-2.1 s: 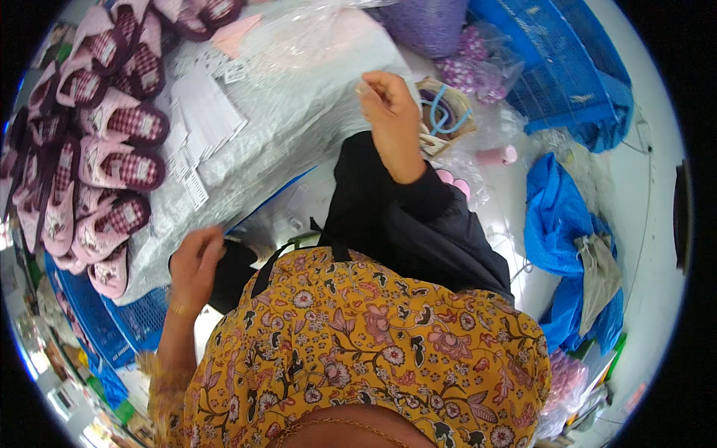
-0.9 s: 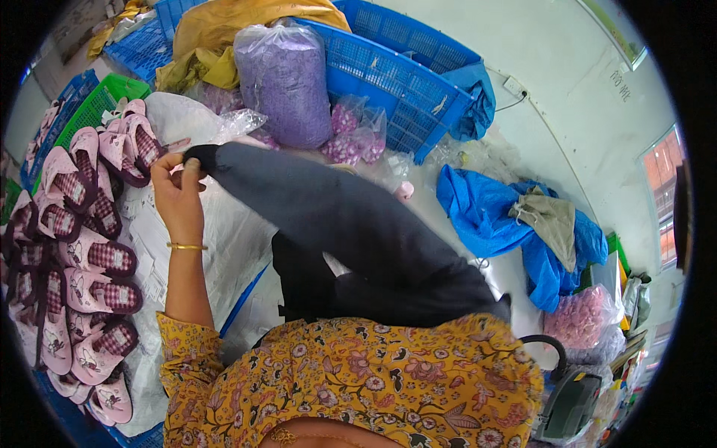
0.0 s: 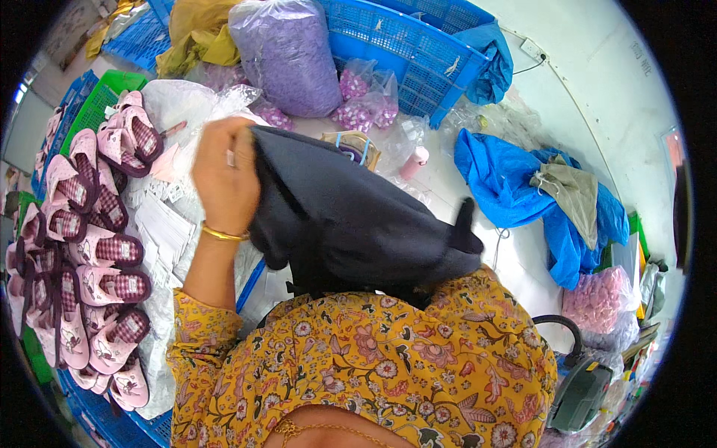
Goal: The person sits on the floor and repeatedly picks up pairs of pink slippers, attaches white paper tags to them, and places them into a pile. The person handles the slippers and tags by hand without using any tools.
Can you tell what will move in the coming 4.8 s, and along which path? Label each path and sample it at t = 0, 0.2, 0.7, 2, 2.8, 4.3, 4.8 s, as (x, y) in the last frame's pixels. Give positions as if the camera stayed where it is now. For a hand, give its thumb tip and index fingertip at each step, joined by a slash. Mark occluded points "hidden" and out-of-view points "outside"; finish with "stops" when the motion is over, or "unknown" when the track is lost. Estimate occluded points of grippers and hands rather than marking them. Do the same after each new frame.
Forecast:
dark grey sleeve cover: (353, 218) (313, 218) (314, 100) (264, 197) (289, 151) (412, 58) (412, 58)
left hand: (246, 134)/(251, 127) (147, 133)/(151, 123) (288, 222)/(234, 118) (174, 222)/(178, 177) (305, 199)/(310, 190) (255, 273)/(252, 264) (221, 314)/(219, 307)
right hand: (354, 243)/(329, 218) (359, 222)/(340, 208) (338, 68)/(297, 59) (326, 200)/(326, 186) (197, 13)/(211, 20) (313, 130)/(312, 127) (178, 242)/(170, 232)

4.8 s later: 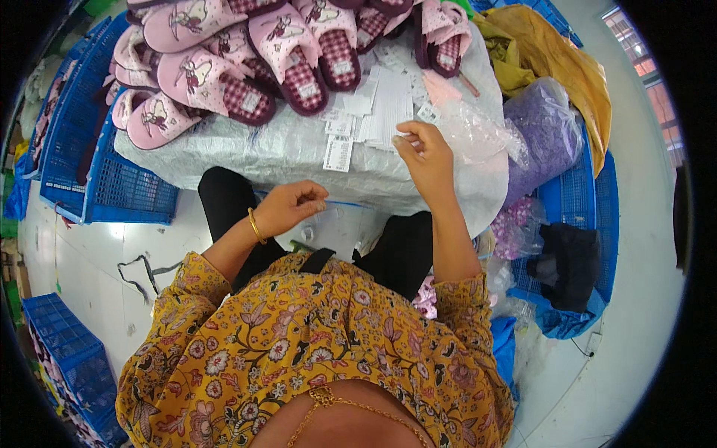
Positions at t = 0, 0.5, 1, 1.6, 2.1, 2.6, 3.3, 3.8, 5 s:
pale pink paper tag: hidden hidden hidden (438, 91) (430, 58) (417, 110) (466, 157) (457, 160) (441, 170)
thin plastic tag string: hidden hidden hidden hidden hidden hidden hidden (438, 244) (389, 254)
left hand: (321, 207)/(323, 199) (314, 197)/(316, 191) (301, 206)/(304, 201) (302, 214)/(304, 208) (315, 175)/(317, 160) (404, 115)/(398, 108) (463, 153)/(461, 156) (442, 155)/(447, 157) (420, 176)/(432, 175)
right hand: (398, 142)/(403, 130) (346, 188)/(343, 162) (451, 98)/(458, 89) (444, 92)/(450, 90) (440, 66)/(446, 69) (439, 185)/(448, 171) (388, 235)/(386, 223) (464, 208)/(475, 196) (418, 195)/(420, 194)

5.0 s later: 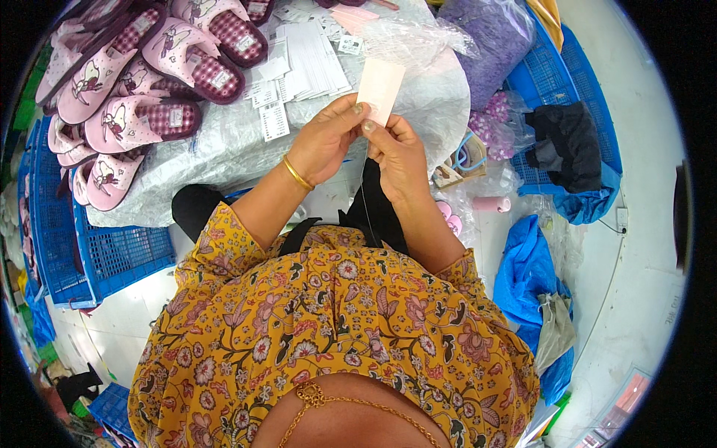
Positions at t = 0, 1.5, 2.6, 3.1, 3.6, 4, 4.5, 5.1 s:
pale pink paper tag: (380, 90) hidden (298, 188) hidden hidden hidden (314, 194) (323, 185)
long white barcode tag: (273, 119) hidden (263, 106) (297, 141) (285, 152) (288, 180) (291, 181) (293, 167)
left hand: (359, 105)/(375, 99) (315, 159)/(307, 157) (268, 133)/(269, 128) (295, 185)/(290, 169) (288, 164)/(289, 160) (296, 169)/(296, 160) (291, 155)/(296, 148) (293, 152)/(291, 149)
right hand: (367, 124)/(370, 122) (325, 170)/(322, 147) (324, 159)/(326, 153) (311, 133)/(311, 132) (306, 152)/(307, 141) (303, 161)/(305, 150) (312, 149)/(315, 143) (309, 161)/(317, 137)

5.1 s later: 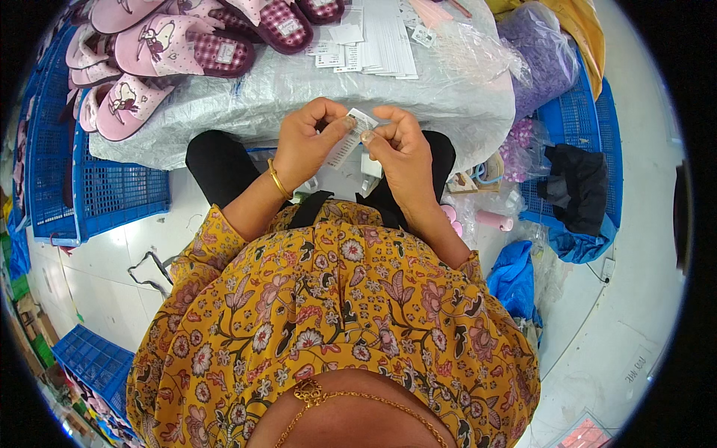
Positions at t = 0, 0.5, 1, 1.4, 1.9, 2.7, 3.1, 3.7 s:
pale pink paper tag: (371, 165) (364, 167) (365, 164) (366, 162) (367, 159) (362, 163) (393, 160) (380, 134)
long white barcode tag: (348, 139) (357, 129) (354, 151) (368, 150) (385, 149) (388, 151) (423, 135) (413, 130)
thin plastic tag string: hidden hidden hidden hidden (392, 132) hidden hidden (417, 69)
small white paper tag: hidden hidden hidden hidden hidden hidden (419, 32) (422, 60)
left hand: (349, 123)/(347, 120) (350, 130)/(348, 126) (353, 141)/(349, 146) (366, 136)/(361, 136) (351, 30)/(358, 16) outside (398, 20)/(391, 16) (403, 61)/(396, 54)
right hand: (364, 137)/(376, 115) (366, 137)/(373, 120) (358, 156)/(359, 146) (373, 146)/(377, 137) (393, 137)/(392, 134) (398, 141)/(396, 137) (430, 95)/(438, 79) (419, 78)/(435, 56)

